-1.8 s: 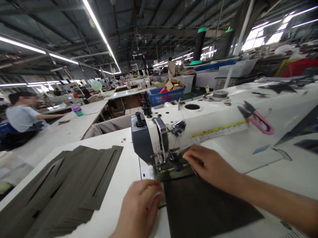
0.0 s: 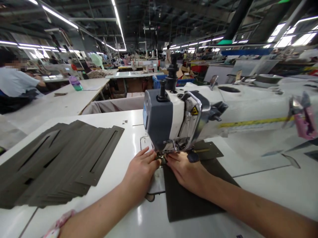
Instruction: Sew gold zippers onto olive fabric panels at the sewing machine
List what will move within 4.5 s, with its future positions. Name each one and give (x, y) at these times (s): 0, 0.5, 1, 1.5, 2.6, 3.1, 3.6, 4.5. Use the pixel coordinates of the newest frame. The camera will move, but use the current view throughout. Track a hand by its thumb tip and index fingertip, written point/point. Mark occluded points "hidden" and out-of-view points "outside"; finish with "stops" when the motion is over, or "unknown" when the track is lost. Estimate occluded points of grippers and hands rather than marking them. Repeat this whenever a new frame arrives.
olive fabric panel with gold zipper: (194, 188) (193, 187) (193, 183) (190, 175) (195, 186) (195, 185) (203, 182) (199, 178)
left hand: (161, 163)/(163, 165) (158, 163)/(161, 165) (154, 160)/(160, 164) (153, 160)/(159, 163) (158, 164)/(161, 166) (158, 166)/(160, 167) (159, 168)/(161, 169) (157, 161)/(160, 165)
right hand: (170, 161)/(162, 162) (170, 161)/(162, 162) (171, 160)/(166, 160) (185, 141)/(184, 152) (184, 142)/(185, 153) (184, 141)/(185, 152) (172, 167)/(161, 164) (168, 160)/(162, 162)

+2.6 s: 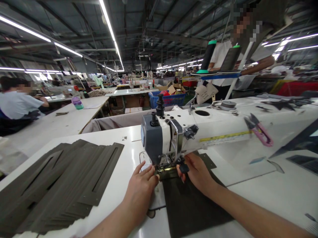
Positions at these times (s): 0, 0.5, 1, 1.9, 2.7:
olive fabric panel with gold zipper: (191, 197) (192, 196) (199, 193) (195, 189) (197, 188)
right hand: (179, 156)/(181, 166) (178, 155)/(180, 165) (170, 181)/(160, 178) (166, 174)/(162, 176) (168, 173)/(164, 177)

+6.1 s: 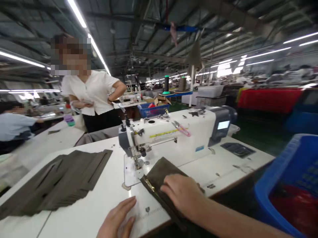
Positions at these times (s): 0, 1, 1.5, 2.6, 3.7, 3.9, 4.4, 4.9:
olive fabric panel with gold zipper: (166, 180) (172, 190) (171, 178) (161, 200) (157, 185) (158, 182) (157, 185) (159, 185)
slotted olive fabric strip: (98, 169) (98, 169) (98, 169) (98, 169) (98, 169) (96, 173) (116, 193) (121, 209)
left hand: (133, 217)/(136, 199) (158, 198)/(162, 200) (155, 182)/(157, 189) (140, 214)/(138, 185) (146, 205)/(140, 169) (117, 176)/(114, 163) (122, 212)/(119, 187) (110, 225)/(118, 213)
right hand: (163, 188)/(165, 188) (189, 181)/(192, 184) (208, 172)/(186, 169) (151, 178)/(153, 172) (149, 175)/(144, 167) (143, 189)/(136, 176) (147, 189)/(140, 185) (147, 183)/(140, 171)

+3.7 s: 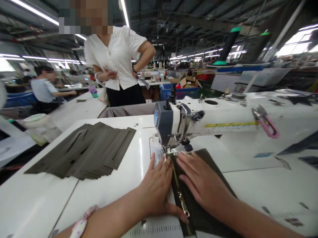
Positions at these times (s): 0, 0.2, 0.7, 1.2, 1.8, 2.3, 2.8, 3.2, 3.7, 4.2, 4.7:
olive fabric panel with gold zipper: (201, 192) (201, 186) (200, 190) (201, 190) (203, 192) (204, 185) (202, 179) (201, 177) (201, 184) (197, 172) (196, 164)
slotted olive fabric strip: (122, 147) (119, 151) (142, 182) (149, 202) (176, 198) (174, 188) (169, 180) (167, 178) (172, 186) (173, 177) (173, 169)
left hand: (186, 214)/(174, 161) (142, 160)/(139, 144) (152, 210)/(147, 176) (138, 221)/(147, 207) (166, 182)/(172, 177) (168, 179)/(170, 175) unknown
right hand: (187, 173)/(178, 159) (176, 187)/(167, 168) (184, 190)/(173, 181) (183, 181)/(172, 163) (185, 197)/(169, 174) (179, 190)/(169, 168) (173, 176)/(171, 159) (170, 179)/(167, 161) (181, 192)/(172, 169) (182, 179)/(170, 161) (182, 173)/(170, 159)

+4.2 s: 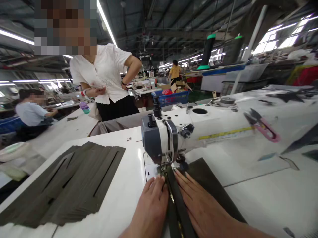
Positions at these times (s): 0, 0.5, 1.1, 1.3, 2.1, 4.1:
olive fabric panel with gold zipper: (201, 195) (199, 182) (198, 183) (199, 184) (199, 187) (200, 181)
slotted olive fabric strip: (174, 205) (174, 194) (174, 195) (175, 196) (177, 202) (174, 184)
left hand: (165, 195)/(170, 187) (165, 188)/(169, 182) (165, 190)/(170, 181) (166, 191)/(171, 182) (167, 180)/(170, 176) (168, 187)/(170, 182)
right hand: (186, 205)/(169, 183) (184, 196)/(169, 179) (187, 198)/(171, 181) (186, 198)/(169, 177) (180, 188)/(166, 172) unknown

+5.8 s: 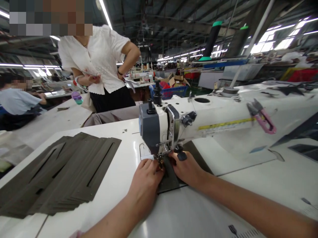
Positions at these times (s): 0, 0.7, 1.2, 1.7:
olive fabric panel with gold zipper: (186, 165) (190, 165) (188, 161) (188, 154)
slotted olive fabric strip: (166, 169) (165, 168) (166, 166) (165, 162)
left hand: (162, 174)/(165, 175) (156, 184)/(166, 180) (163, 178)/(167, 177) (159, 165)/(161, 166)
right hand: (170, 160)/(168, 163) (175, 192)/(165, 190) (173, 181)/(167, 187) (170, 167)/(165, 175)

